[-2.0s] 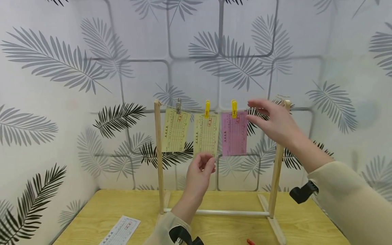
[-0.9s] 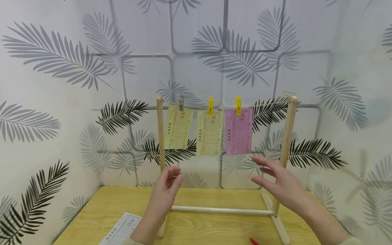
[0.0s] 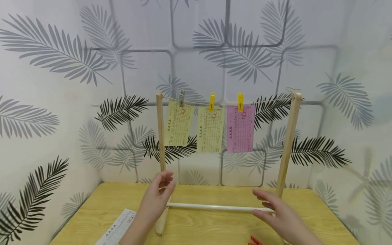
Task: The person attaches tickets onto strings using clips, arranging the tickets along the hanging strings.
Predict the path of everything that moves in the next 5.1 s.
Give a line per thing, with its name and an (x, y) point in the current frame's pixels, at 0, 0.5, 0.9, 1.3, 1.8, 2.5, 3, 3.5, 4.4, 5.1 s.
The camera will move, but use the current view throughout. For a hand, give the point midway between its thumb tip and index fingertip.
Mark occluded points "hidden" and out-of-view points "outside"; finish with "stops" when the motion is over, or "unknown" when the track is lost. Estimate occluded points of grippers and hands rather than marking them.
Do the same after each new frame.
white paper ticket: (118, 228) (118, 228) (118, 228) (118, 228) (118, 228) (118, 228) (118, 228) (118, 228) (133, 235) (134, 235)
left hand: (178, 173) (173, 177) (169, 179) (163, 181) (156, 187) (144, 197) (133, 205) (126, 214) (124, 221) (125, 222)
right hand: (248, 194) (248, 207) (248, 213) (248, 217) (250, 219) (249, 220) (249, 220) (250, 220) (249, 222) (252, 226)

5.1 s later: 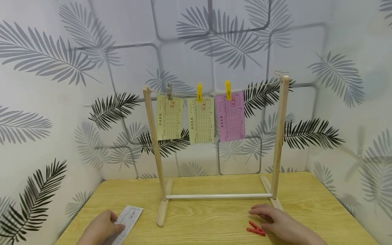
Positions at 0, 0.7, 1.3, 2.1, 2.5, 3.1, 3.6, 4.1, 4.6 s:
white paper ticket: (122, 226) (121, 223) (127, 218) (139, 203) (145, 199) (160, 189) (173, 187) (177, 184) (182, 180)
red plastic clip: (256, 229) (251, 232) (247, 232) (246, 226) (246, 227) (246, 226) (247, 224) (247, 216) (249, 205)
left hand: (127, 217) (125, 213) (132, 203) (141, 189) (146, 182) (158, 174) (169, 171) (175, 169) (179, 166)
right hand: (250, 211) (247, 219) (249, 221) (249, 217) (245, 215) (247, 219) (247, 214) (247, 207) (249, 196)

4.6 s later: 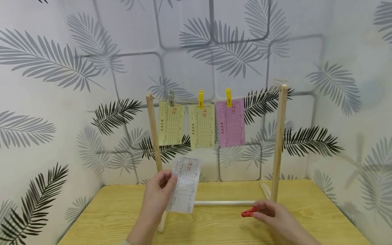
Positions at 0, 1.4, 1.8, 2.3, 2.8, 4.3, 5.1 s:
white paper ticket: (184, 185) (223, 168) (236, 162) (248, 151) (256, 140) (265, 125) (265, 125)
red plastic clip: (249, 212) (277, 119) (276, 94) (273, 79) (269, 81) (265, 92) (264, 94)
left hand: (180, 171) (215, 158) (227, 152) (238, 142) (244, 133) (252, 121) (252, 121)
right hand: (249, 203) (272, 114) (270, 91) (267, 76) (261, 77) (256, 87) (256, 89)

